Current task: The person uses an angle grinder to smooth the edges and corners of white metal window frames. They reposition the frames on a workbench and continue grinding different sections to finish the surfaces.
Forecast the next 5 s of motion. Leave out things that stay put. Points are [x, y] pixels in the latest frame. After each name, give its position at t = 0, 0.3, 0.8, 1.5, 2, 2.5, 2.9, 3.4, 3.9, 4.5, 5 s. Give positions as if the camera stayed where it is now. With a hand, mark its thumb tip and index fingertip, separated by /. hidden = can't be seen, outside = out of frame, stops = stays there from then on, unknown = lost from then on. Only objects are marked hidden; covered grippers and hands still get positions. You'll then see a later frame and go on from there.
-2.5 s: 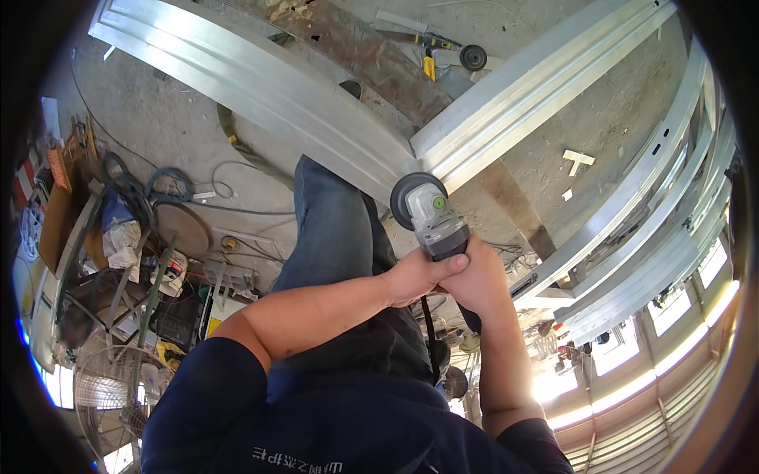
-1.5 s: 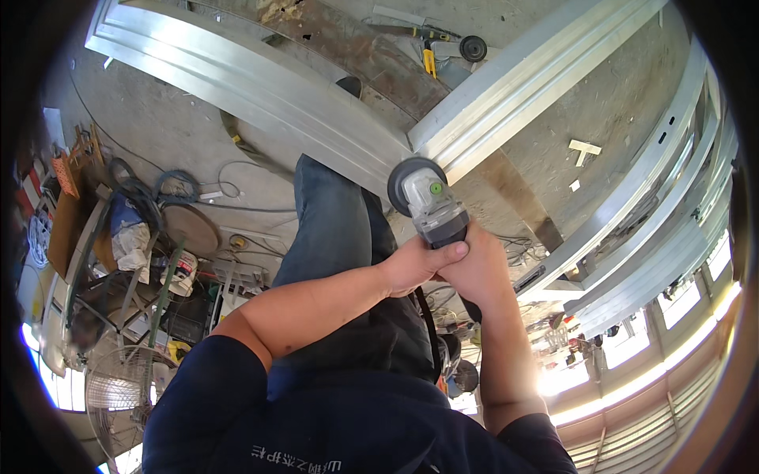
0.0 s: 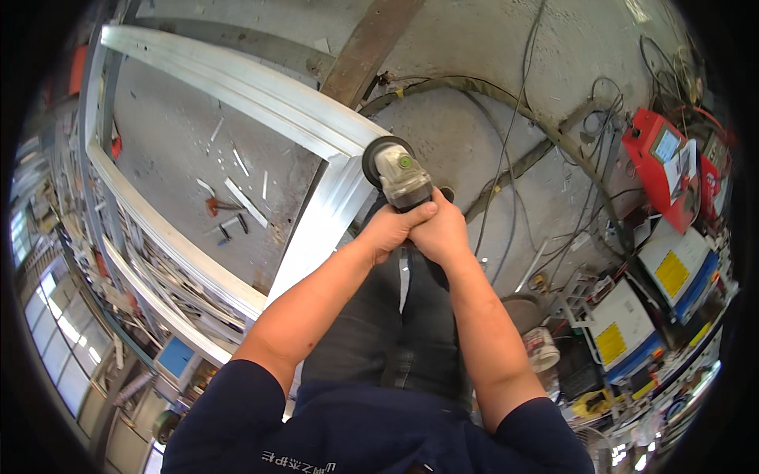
angle grinder: [406, 184] [442, 204] [407, 188] [480, 253] [512, 340] [507, 291] [434, 222] [397, 184] [393, 182] [386, 182] [385, 180]
left hand: [435, 203]/[431, 205] [444, 242]/[427, 223] [393, 243]/[363, 220] [432, 225]/[411, 191] [414, 212]/[418, 205] [396, 264]/[415, 248] [377, 235]/[358, 224] [370, 239]/[347, 213] [364, 240]/[342, 213] stops
right hand: [411, 219]/[422, 197] [428, 220]/[433, 207] [400, 188]/[399, 184] [481, 257]/[471, 238] [513, 351]/[507, 326] [507, 297]/[500, 277] [425, 223]/[425, 216] [390, 185]/[389, 181] [379, 188]/[384, 181] stops

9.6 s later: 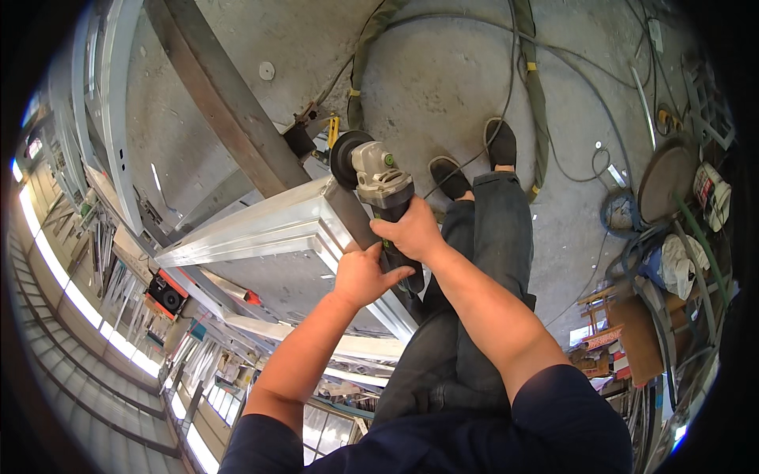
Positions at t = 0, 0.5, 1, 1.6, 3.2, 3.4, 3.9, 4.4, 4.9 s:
angle grinder: [387, 196] [386, 196] [385, 196] [382, 205] [451, 180] [453, 136] [385, 126] [378, 136] [372, 140]
left hand: [409, 272]/[381, 255] [409, 270]/[379, 257] [409, 272]/[380, 257] [408, 275]/[380, 257] [414, 260]/[392, 248] [413, 255]/[393, 249] [413, 254]/[400, 259] [250, 189]/[228, 190] [248, 189]/[228, 189]
right hand: [375, 218]/[387, 202] [375, 221]/[386, 207] [376, 225]/[387, 205] [374, 230]/[385, 210] [434, 194]/[438, 179] [434, 162]/[444, 145] [373, 151]/[392, 134] [370, 157]/[393, 136] [372, 161]/[392, 139]

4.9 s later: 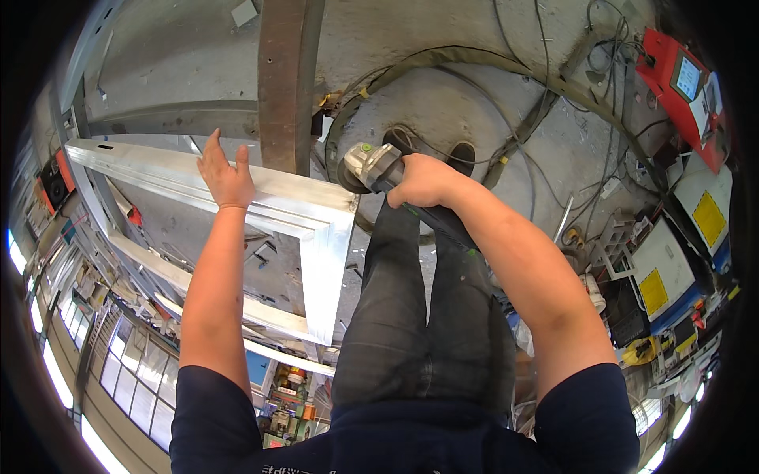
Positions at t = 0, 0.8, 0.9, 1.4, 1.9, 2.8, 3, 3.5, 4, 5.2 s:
angle grinder: [397, 181] [396, 182] [394, 184] [394, 185] [396, 188] [387, 190] [387, 192] [389, 189] [391, 187] [414, 170]
right hand: [396, 203]/[408, 185] [399, 207]/[408, 186] [398, 209]/[408, 188] [397, 213]/[408, 193] [398, 219]/[409, 195] [395, 221]/[404, 196] [394, 222]/[404, 198] [394, 221]/[405, 197] [394, 219]/[405, 197] [410, 194]/[423, 177]

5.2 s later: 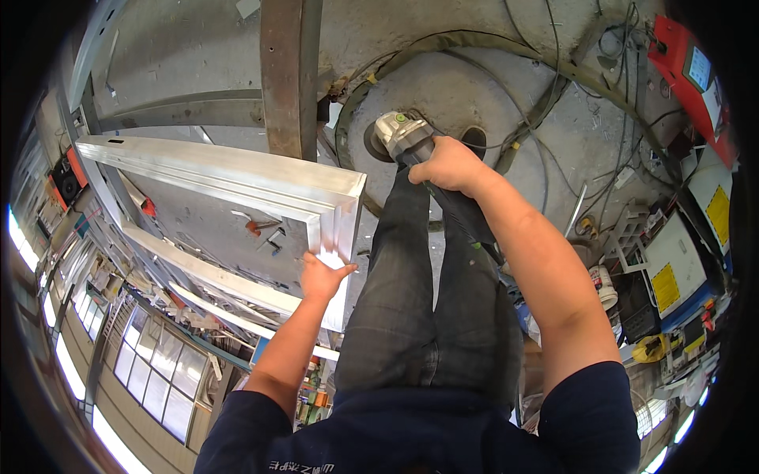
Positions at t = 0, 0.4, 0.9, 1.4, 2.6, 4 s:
angle grinder: [421, 154] [404, 163] [399, 163] [398, 167] [396, 164] [399, 171]
right hand: [417, 179]/[431, 162] [402, 184]/[417, 172] [402, 189]/[415, 171] [400, 193]/[415, 173] [399, 194]/[413, 175] [403, 199]/[415, 176]

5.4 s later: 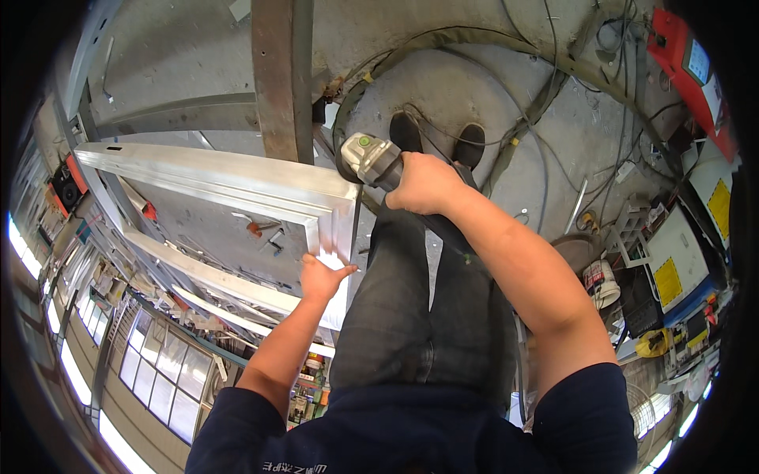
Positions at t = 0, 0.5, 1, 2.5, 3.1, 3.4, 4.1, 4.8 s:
angle grinder: [390, 171] [391, 171] [386, 175] [419, 180] [400, 229] [379, 224] [399, 177] [396, 182]
left hand: [354, 268]/[314, 258] [354, 269]/[314, 258] [353, 268]/[313, 257] [354, 263]/[313, 254] [332, 263]/[309, 255] [380, 276]/[361, 244] [452, 212]/[454, 195] [451, 219]/[450, 201]
right hand: [398, 203]/[410, 180] [399, 205]/[410, 179] [396, 204]/[407, 180] [408, 202]/[417, 183] [388, 229]/[386, 224] [367, 232]/[368, 220] [400, 201]/[411, 178] [399, 210]/[412, 184]

